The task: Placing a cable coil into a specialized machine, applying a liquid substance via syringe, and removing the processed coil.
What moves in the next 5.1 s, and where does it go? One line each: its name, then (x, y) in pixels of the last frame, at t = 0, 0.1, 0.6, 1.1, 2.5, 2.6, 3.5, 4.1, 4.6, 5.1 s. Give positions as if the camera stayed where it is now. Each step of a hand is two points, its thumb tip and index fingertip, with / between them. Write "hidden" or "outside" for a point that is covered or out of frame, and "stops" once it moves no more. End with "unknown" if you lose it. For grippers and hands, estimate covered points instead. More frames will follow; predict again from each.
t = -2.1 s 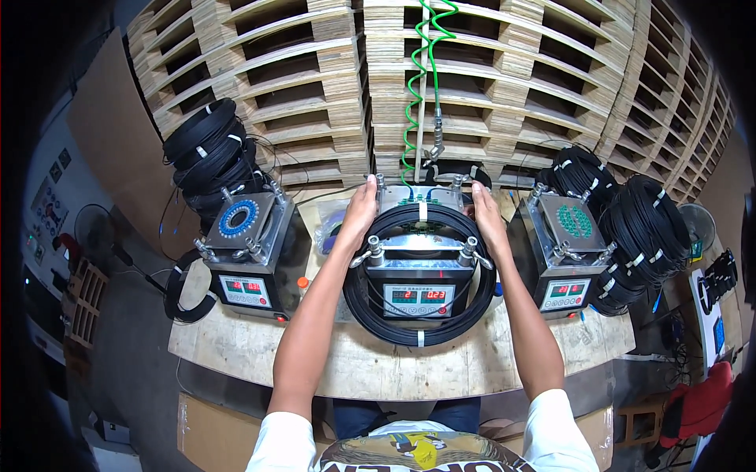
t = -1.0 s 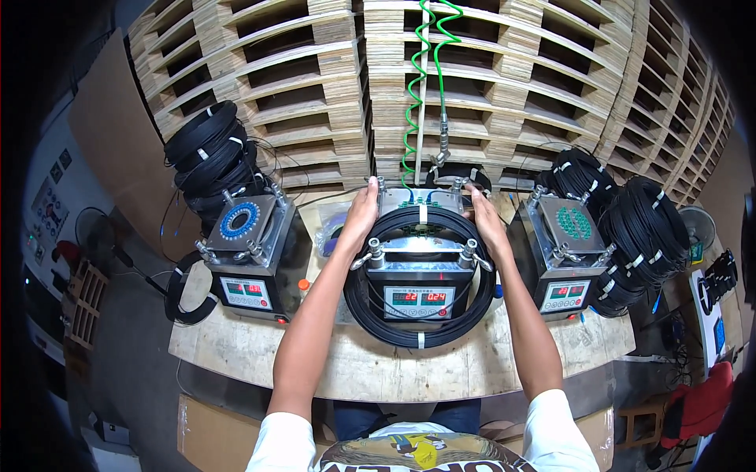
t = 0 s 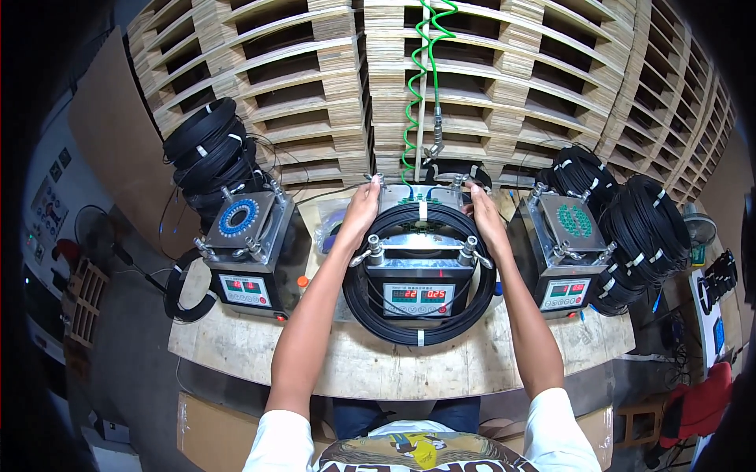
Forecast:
left hand: (376, 178)/(377, 191) (376, 177)/(380, 192) (377, 177)/(376, 192) (374, 177)/(376, 191) (376, 177)/(376, 189) (374, 177)/(373, 189) (374, 179)/(367, 183) (367, 172)/(361, 177) (371, 173)/(365, 177) (369, 173)/(368, 181)

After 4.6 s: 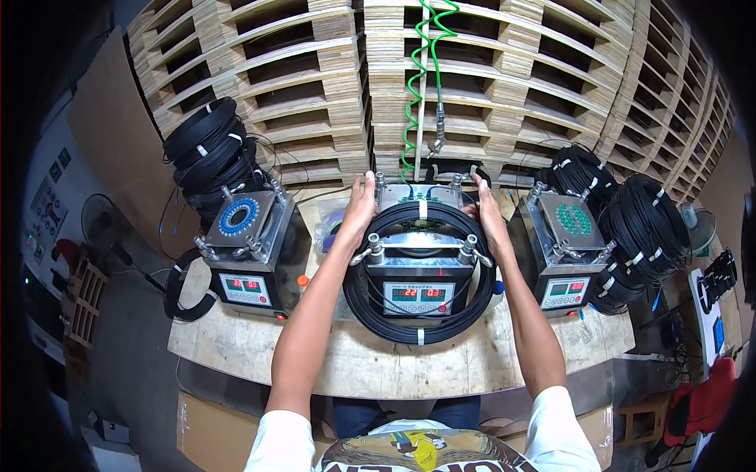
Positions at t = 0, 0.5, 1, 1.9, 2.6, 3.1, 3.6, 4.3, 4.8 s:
left hand: (371, 172)/(365, 177) (369, 172)/(368, 180) (371, 173)/(367, 183) (371, 176)/(369, 184) (369, 177)/(365, 184) (370, 176)/(357, 180) (373, 169)/(379, 174) (382, 160)/(398, 173) (358, 208)/(356, 206)
right hand: (483, 181)/(473, 179) (487, 181)/(472, 180) (484, 182)/(471, 182) (466, 167)/(461, 177) (445, 177)/(461, 158) (438, 171)/(438, 161) (469, 157)/(468, 150) (490, 209)/(488, 197) (498, 207)/(491, 198)

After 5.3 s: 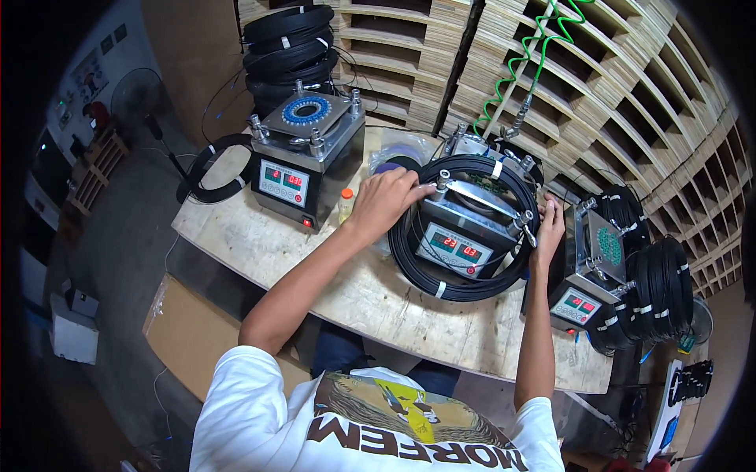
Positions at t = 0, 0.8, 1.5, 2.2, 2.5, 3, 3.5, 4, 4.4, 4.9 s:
left hand: (427, 190)/(410, 187) (472, 202)/(450, 217) (442, 198)/(418, 149) (451, 202)/(428, 160) (450, 201)/(432, 160) (452, 166)/(438, 136) (480, 162)/(474, 152) (489, 141)/(485, 138) (462, 121)/(466, 120) (448, 108)/(450, 105)
right hand: (551, 201)/(545, 194) (560, 212)/(554, 212) (519, 238)/(528, 236) (485, 209)/(497, 212) (502, 161)/(504, 151) (497, 167)/(499, 163) (502, 172)/(513, 166) (509, 162)/(510, 161) (520, 167)/(515, 155) (535, 169)/(533, 160)

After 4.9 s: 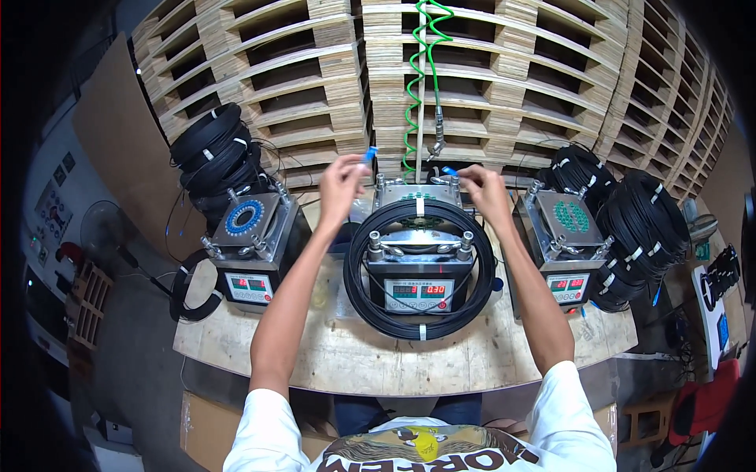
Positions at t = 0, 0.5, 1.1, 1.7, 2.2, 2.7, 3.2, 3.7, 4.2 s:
black cable coil with blue connectors: (418, 268) (416, 269) (416, 269) (415, 257) (415, 279) (408, 389) (404, 389) stops
left hand: (357, 167)/(358, 161) (416, 185)/(417, 180) (417, 222)/(419, 191) (413, 202)/(420, 180) (410, 203)/(417, 182) (403, 342)/(404, 328) (401, 345)/(400, 330) (395, 339)/(393, 326) (364, 215)/(367, 208)
right hand: (462, 182)/(458, 174) (440, 197)/(429, 190) (434, 223)/(431, 195) (436, 205)/(427, 180) (436, 207)/(426, 177) (418, 341)/(413, 322) (418, 343)/(419, 326) (427, 340)/(427, 327) (472, 198)/(470, 197)

